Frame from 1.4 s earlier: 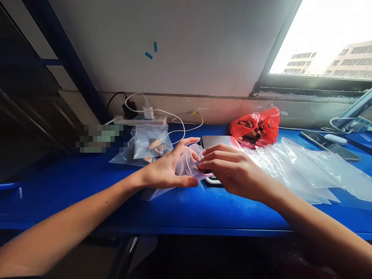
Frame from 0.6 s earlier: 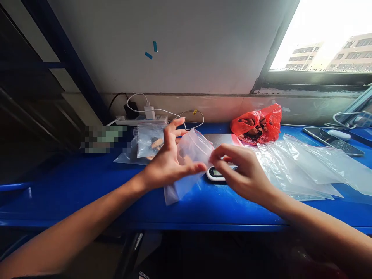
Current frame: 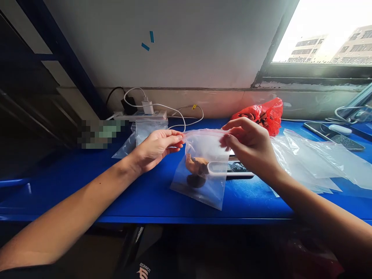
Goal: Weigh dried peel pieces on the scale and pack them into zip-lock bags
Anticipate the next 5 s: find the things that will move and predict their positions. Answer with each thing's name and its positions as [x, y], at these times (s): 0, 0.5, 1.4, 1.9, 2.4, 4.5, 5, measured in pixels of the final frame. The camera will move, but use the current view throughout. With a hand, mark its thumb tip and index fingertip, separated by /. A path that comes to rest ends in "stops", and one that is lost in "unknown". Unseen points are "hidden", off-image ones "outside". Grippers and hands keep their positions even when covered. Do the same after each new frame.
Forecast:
zip-lock bag filled with peel: [202, 167] [197, 173] [206, 203] [204, 179] [155, 111] [144, 148] [150, 149]
left hand: [188, 138]/[185, 140] [186, 140]/[183, 144] [202, 160]/[201, 165] [186, 142]/[186, 149] [119, 94]/[122, 97] [157, 131]/[154, 125] [159, 129]/[156, 120]
right hand: [224, 137]/[223, 133] [214, 146]/[210, 135] [206, 161]/[206, 165] [221, 143]/[219, 146] [275, 111]/[270, 112] [247, 123]/[246, 127] unknown

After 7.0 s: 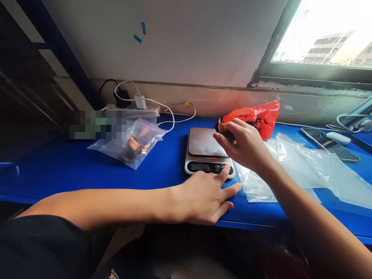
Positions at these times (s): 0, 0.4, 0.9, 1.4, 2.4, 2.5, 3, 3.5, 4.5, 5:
large curled dried peel: [223, 129] [215, 133] [209, 142] stops
dark dried peel piece: hidden hidden hidden hidden hidden [233, 134] [234, 134] [232, 126] [213, 131] [213, 131]
left hand: [233, 205]/[241, 185] [234, 216]/[240, 206] [232, 215]/[239, 205] [231, 215]/[238, 207] [231, 216]/[238, 206] [230, 215]/[238, 206] [223, 217]/[232, 207] [221, 216]/[231, 207] [219, 219]/[230, 207] [217, 218]/[229, 206]
right hand: [215, 135]/[224, 141] [211, 140]/[214, 139] [217, 138]/[218, 124] [253, 127]/[251, 129] [239, 139]/[235, 139] [237, 137]/[236, 139] [237, 135]/[232, 133] [232, 130]/[230, 122] [247, 122]/[246, 125] [243, 135]/[239, 136]

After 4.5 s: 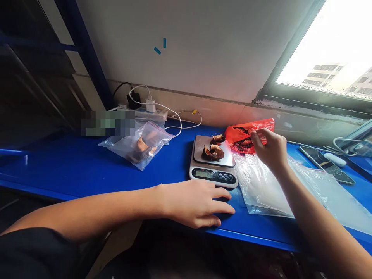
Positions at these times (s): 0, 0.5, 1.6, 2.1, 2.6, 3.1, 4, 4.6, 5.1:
brown dried peel piece: hidden hidden hidden hidden hidden [238, 146] [214, 148] [215, 148] [223, 140]
left hand: [221, 226]/[232, 216] [219, 225]/[231, 215] [218, 227]/[230, 214] [218, 226]/[230, 214] [216, 226]/[230, 215] [215, 227]/[229, 216] [216, 218]/[227, 209] [214, 181]/[218, 178] [215, 195]/[219, 192]
right hand: [252, 135]/[250, 137] [245, 146]/[242, 147] [243, 138]/[242, 142] [245, 143]/[237, 138] [244, 144]/[243, 147] [244, 150]/[239, 153] [217, 160]/[207, 154] [225, 138]/[217, 132] [223, 138]/[221, 140]

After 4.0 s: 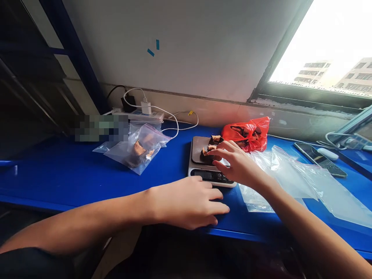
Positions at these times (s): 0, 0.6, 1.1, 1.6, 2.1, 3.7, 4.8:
brown dried peel piece: [212, 149] [213, 149] [220, 141] [244, 144] [240, 141] hidden hidden
left hand: [217, 219]/[227, 209] [213, 182]/[217, 179] [215, 197]/[219, 193] [211, 176]/[215, 167] [221, 222]/[226, 217] [214, 231]/[224, 219] [214, 232]/[224, 219]
right hand: [215, 161]/[205, 155] [222, 139]/[214, 133] [220, 138]/[218, 141] [247, 142]/[246, 142] [240, 142]/[239, 136] [257, 149]/[251, 148] unknown

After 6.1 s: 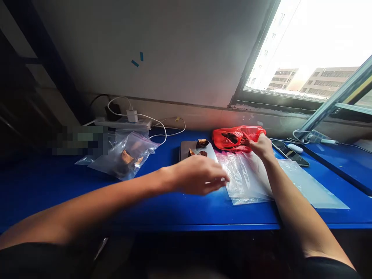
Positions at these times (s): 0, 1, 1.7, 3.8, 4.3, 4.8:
right hand: [249, 141]/[252, 139] [233, 123]/[230, 124] [241, 140]/[243, 142] [260, 161]/[252, 157] [249, 157]/[250, 159] unknown

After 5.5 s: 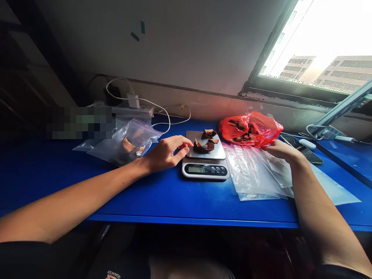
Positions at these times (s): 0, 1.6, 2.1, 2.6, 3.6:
empty zip-lock bag: [325, 180] hidden [298, 137] [253, 157] [144, 206]
left hand: [186, 149]/[192, 147] [179, 151]/[177, 152] [180, 150]/[177, 151] [175, 131]/[178, 124] [176, 142]/[160, 158]

